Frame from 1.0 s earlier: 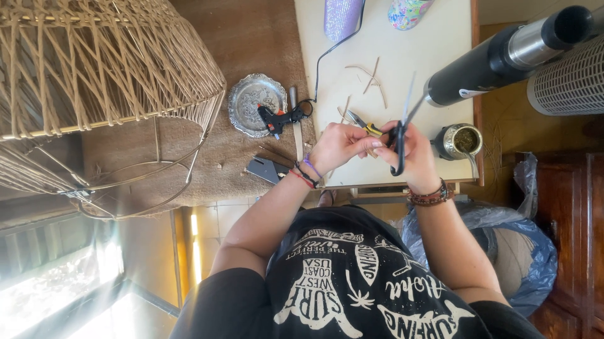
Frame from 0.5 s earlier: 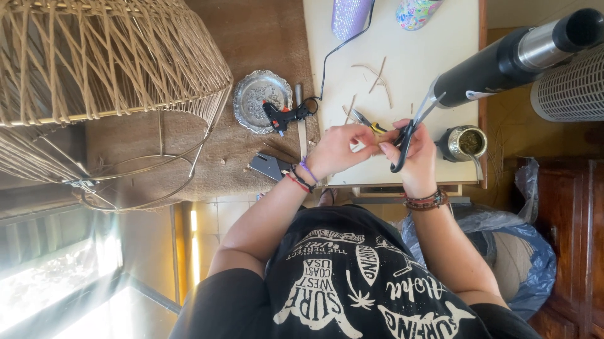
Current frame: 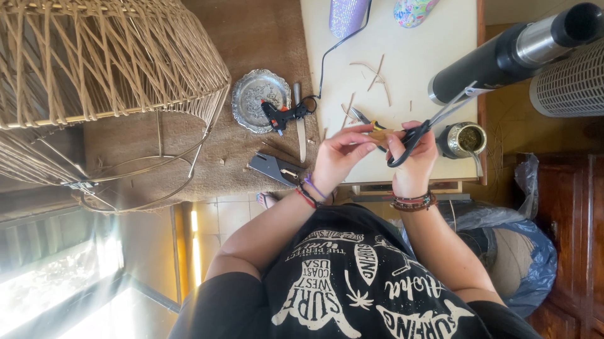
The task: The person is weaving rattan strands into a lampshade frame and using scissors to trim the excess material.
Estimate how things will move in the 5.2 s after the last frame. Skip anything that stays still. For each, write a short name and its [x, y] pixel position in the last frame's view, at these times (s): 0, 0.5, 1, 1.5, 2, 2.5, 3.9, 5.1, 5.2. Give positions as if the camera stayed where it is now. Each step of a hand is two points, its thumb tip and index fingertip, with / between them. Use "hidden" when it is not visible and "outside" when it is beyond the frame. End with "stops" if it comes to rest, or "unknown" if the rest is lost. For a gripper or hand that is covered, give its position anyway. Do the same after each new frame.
black-handled scissors: [426, 126] [394, 144] [382, 150] [380, 149] [392, 153] [388, 155] [399, 120] [379, 148] [380, 148]
small tan square patch: [381, 136] [377, 126] [379, 129] [377, 127] [369, 136] [370, 148] [380, 150] [374, 132] [374, 131]
left hand: [374, 141]/[371, 139] [366, 132]/[369, 122] [368, 132]/[373, 123] [365, 131]/[371, 121] [361, 131]/[347, 92] [366, 144]/[353, 93] [379, 146]/[376, 141] [371, 127]/[367, 126] [371, 127]/[367, 126]
right hand: [388, 137]/[405, 127] [381, 158]/[381, 147] [366, 170]/[369, 158] [364, 168]/[369, 160] [390, 176]/[388, 162] [388, 182]/[389, 166] [387, 148]/[389, 126] [363, 170]/[366, 158] [362, 169]/[366, 157]

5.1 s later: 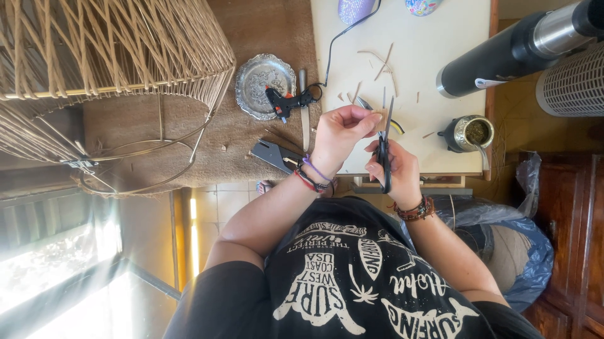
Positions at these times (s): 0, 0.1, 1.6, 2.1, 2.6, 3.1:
black-handled scissors: [384, 140] [385, 140] [394, 153] [397, 147] [411, 122] [408, 110]
small tan square patch: [379, 123] [380, 123] [375, 146] [374, 141] [346, 126] hidden
left hand: [376, 118]/[373, 118] [377, 118]/[373, 118] [373, 145]/[374, 140] [375, 140]/[374, 136] [347, 123]/[346, 123] [356, 114]/[353, 108]
right hand: [367, 163]/[370, 150] [366, 162]/[370, 150] [390, 183]/[395, 166] [394, 174]/[399, 162] [412, 142]/[419, 128] [402, 125]/[404, 118]

